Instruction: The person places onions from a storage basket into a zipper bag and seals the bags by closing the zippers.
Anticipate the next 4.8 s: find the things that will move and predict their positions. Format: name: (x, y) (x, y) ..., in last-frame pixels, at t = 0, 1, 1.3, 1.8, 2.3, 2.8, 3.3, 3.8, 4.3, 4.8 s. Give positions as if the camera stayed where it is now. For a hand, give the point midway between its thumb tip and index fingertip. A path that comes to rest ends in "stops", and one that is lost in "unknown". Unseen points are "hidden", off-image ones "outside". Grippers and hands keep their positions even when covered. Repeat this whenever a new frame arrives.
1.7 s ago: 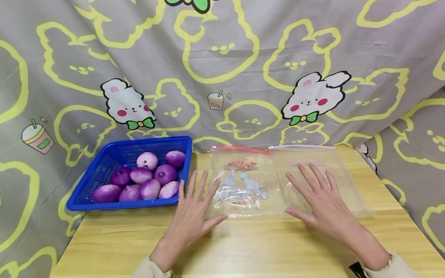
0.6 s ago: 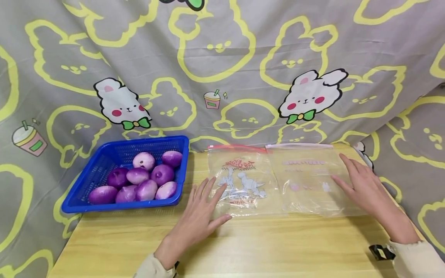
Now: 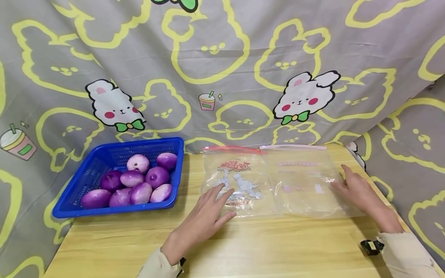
clear zipper bag with lilac zipper: (305, 179) (317, 175) (317, 173) (302, 163) (275, 162) (260, 155) (254, 157) (249, 154) (251, 152) (237, 175)
left hand: (235, 203) (270, 203) (283, 191) (293, 175) (292, 189) (265, 176) (261, 185) (259, 186) (264, 198) (213, 166)
right hand: (339, 175) (346, 166) (348, 166) (328, 186) (296, 198) (267, 208) (259, 182) (225, 162) (240, 181) (252, 187)

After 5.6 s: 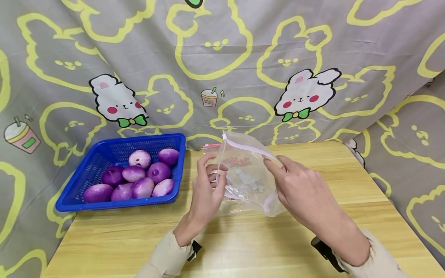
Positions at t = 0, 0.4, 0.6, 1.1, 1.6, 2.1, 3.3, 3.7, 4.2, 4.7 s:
clear zipper bag with lilac zipper: (248, 171) (246, 169) (246, 163) (253, 167) (256, 161) (256, 166) (250, 176) (248, 177) (248, 177) (245, 174)
left hand: (222, 166) (233, 169) (232, 167) (228, 171) (223, 178) (231, 186) (239, 188) (228, 190) (226, 188) (221, 186)
right hand: (273, 169) (271, 175) (268, 167) (287, 149) (289, 155) (279, 165) (270, 177) (269, 176) (267, 174) (264, 166)

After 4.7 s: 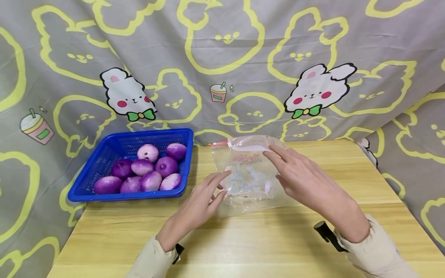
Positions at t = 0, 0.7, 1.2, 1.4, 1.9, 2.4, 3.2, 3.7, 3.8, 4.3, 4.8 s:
purple onion: (170, 182) (170, 182) (170, 182) (170, 182) (174, 177) (174, 172) (172, 160) (173, 155) (175, 154) (188, 152) (202, 154)
left hand: (229, 183) (193, 176) (175, 173) (176, 176) (175, 177) (175, 174) (170, 161) (171, 156) (172, 155) (184, 155) (198, 158)
right hand: (273, 163) (268, 160) (265, 166) (267, 169) (267, 170) (270, 169) (271, 170) (274, 167) (274, 166) (276, 165) (277, 163)

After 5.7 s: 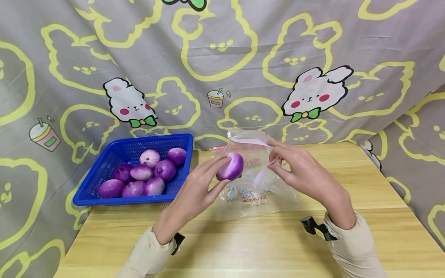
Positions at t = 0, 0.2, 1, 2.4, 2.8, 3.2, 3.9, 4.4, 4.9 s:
purple onion: (230, 166) (230, 168) (279, 183) stops
left hand: (230, 171) (231, 173) (229, 177) (201, 178) (186, 173) (179, 169) (160, 174) (157, 179) (158, 181)

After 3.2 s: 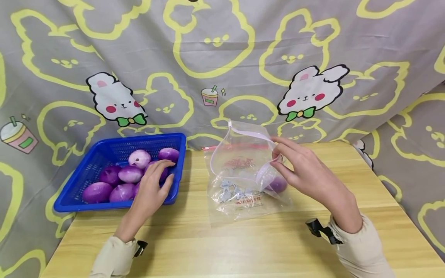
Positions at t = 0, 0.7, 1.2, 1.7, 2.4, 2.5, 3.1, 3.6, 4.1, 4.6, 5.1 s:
purple onion: (144, 191) (144, 191) (144, 191) (144, 190) (143, 184) (143, 183) (144, 182) (144, 179) (154, 172) (168, 168) (190, 170)
left hand: (172, 171) (151, 176) (148, 181) (149, 183) (146, 177) (146, 176) (146, 175) (145, 173) (155, 169) (169, 167) (189, 172)

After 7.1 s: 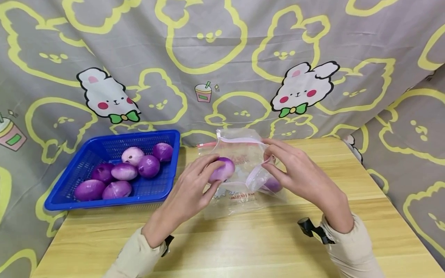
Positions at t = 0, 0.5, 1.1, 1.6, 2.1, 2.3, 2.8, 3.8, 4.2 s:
clear zipper bag with lilac zipper: (246, 168) (245, 169) (245, 169) (244, 170) (242, 169) (241, 167) (238, 167) (231, 171) (232, 170)
purple onion: (220, 170) (245, 176) stops
left hand: (223, 174) (221, 179) (215, 182) (204, 181) (181, 177) (172, 177) (146, 183) (120, 185) (118, 187)
right hand: (266, 166) (266, 167) (268, 166) (269, 166) (268, 163) (266, 160) (257, 161) (238, 165) (239, 165)

